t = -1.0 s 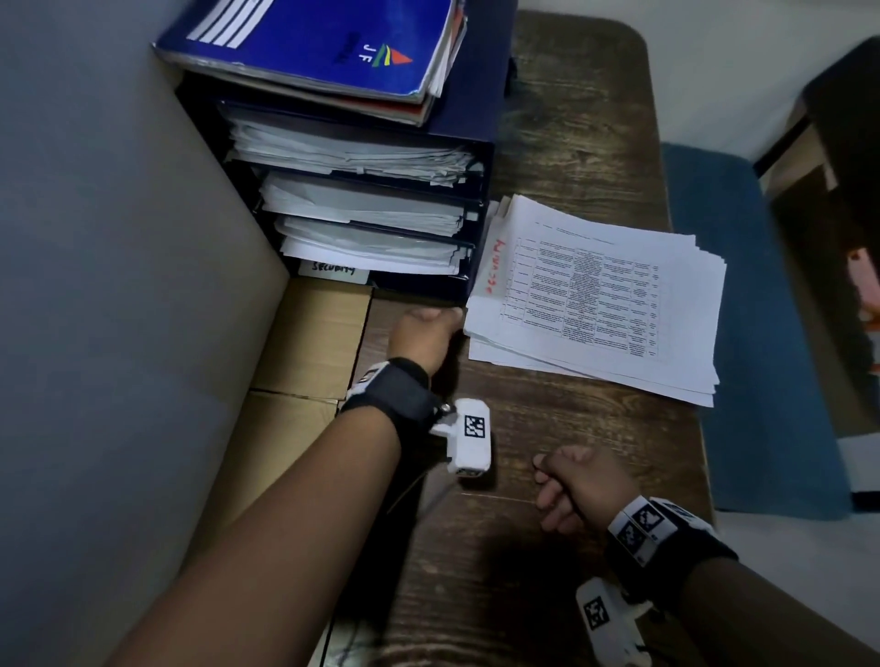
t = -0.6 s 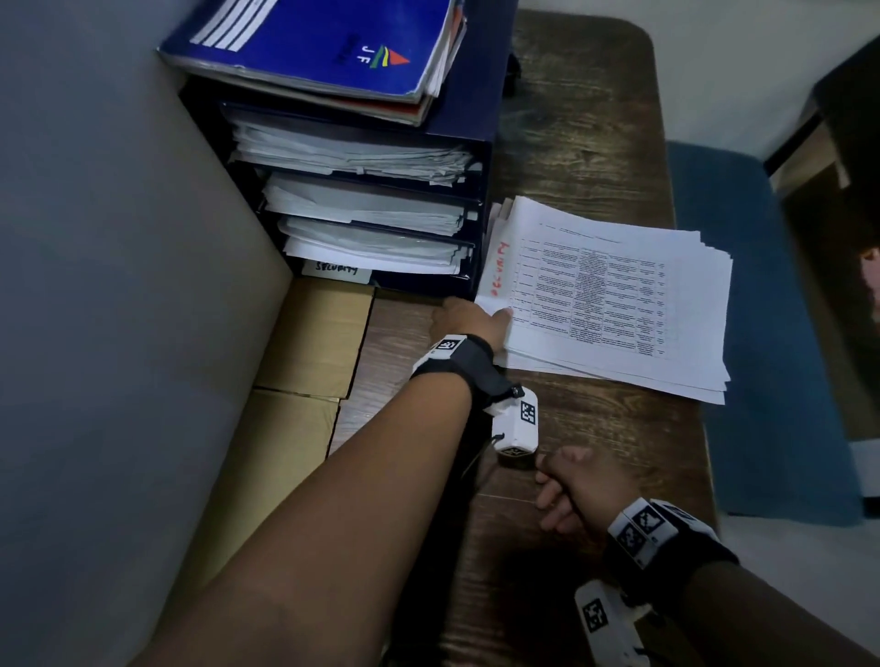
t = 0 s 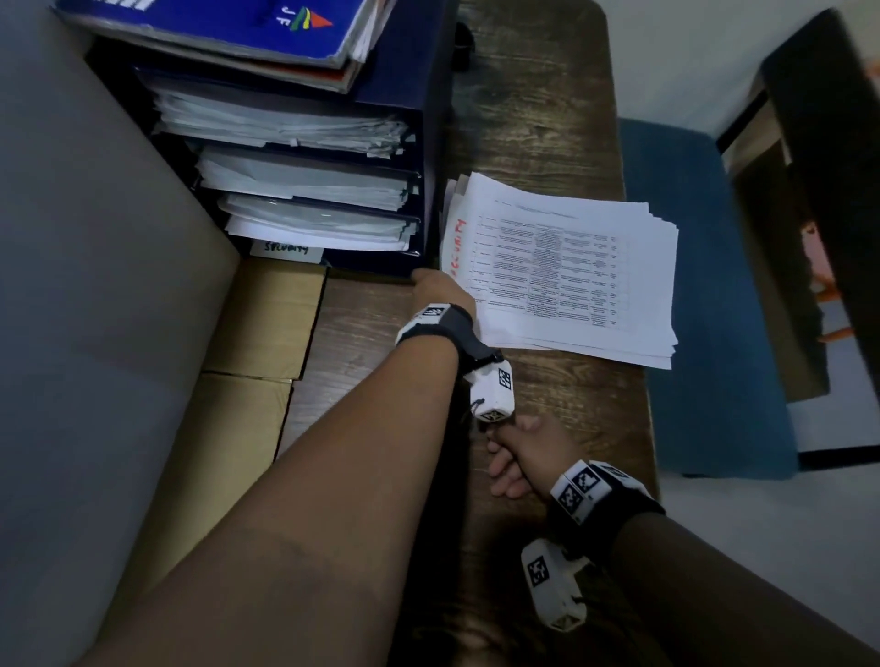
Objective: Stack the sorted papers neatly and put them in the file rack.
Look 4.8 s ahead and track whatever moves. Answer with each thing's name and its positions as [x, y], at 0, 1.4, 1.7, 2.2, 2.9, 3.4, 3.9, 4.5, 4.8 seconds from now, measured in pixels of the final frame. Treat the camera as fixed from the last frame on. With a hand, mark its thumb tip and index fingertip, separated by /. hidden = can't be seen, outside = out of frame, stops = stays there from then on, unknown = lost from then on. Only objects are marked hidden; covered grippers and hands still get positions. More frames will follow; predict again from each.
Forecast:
stack of printed papers marked SECURITY in red: [558, 271] [460, 552] [454, 409] [459, 476] [447, 470] [375, 596] [333, 418] [288, 382] [307, 362]
left hand: [459, 299]/[430, 287] [342, 631]/[352, 565] [322, 533]/[292, 467] [284, 523]/[267, 454] [303, 485]/[307, 468] [254, 443]/[263, 445] [157, 607]/[224, 533] [283, 481]/[292, 449] [290, 450]/[290, 419]
right hand: [493, 437]/[492, 453] [576, 519]/[562, 467] [652, 458]/[651, 387] [623, 468]/[626, 419] [572, 472]/[572, 433] [456, 579]/[437, 536] [389, 472]/[393, 449] [363, 432]/[360, 410] [370, 404]/[365, 389]

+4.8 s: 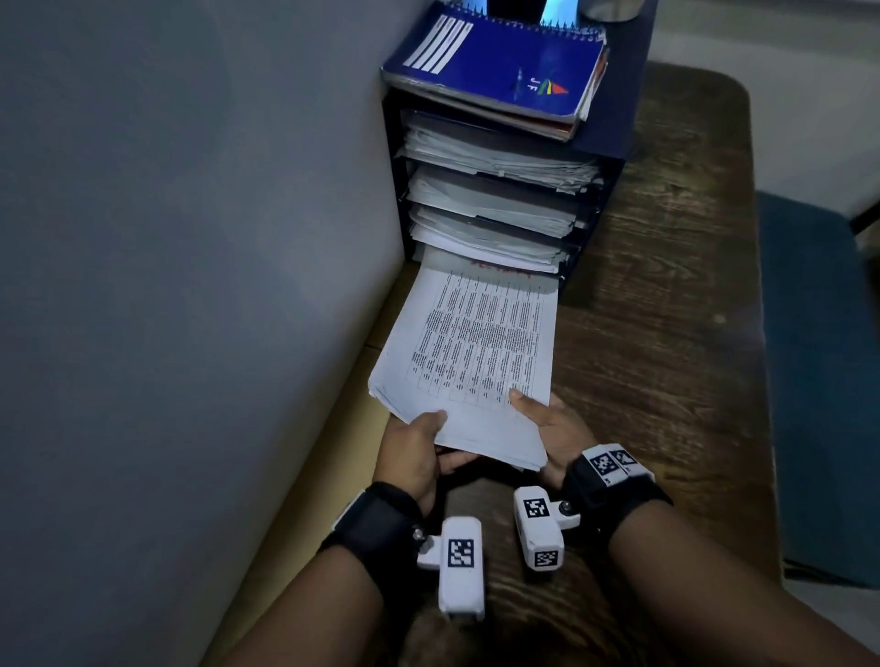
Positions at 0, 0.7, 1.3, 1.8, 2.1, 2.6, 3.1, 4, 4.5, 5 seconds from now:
stack of printed papers marked SECURITY in red: [474, 347] [466, 305] [473, 285] [481, 279] [481, 272] [485, 272] [488, 260] [497, 263] stops
left hand: [444, 417]/[447, 393] [436, 342]/[437, 337] [452, 306]/[449, 309] [472, 294]/[475, 298] [469, 285]/[470, 293] [478, 285]/[491, 291] [486, 283]/[491, 272] [481, 246]/[476, 258] [475, 226]/[471, 245] [495, 207]/[478, 224]
right hand: [509, 396]/[500, 385] [522, 407]/[514, 414] stops

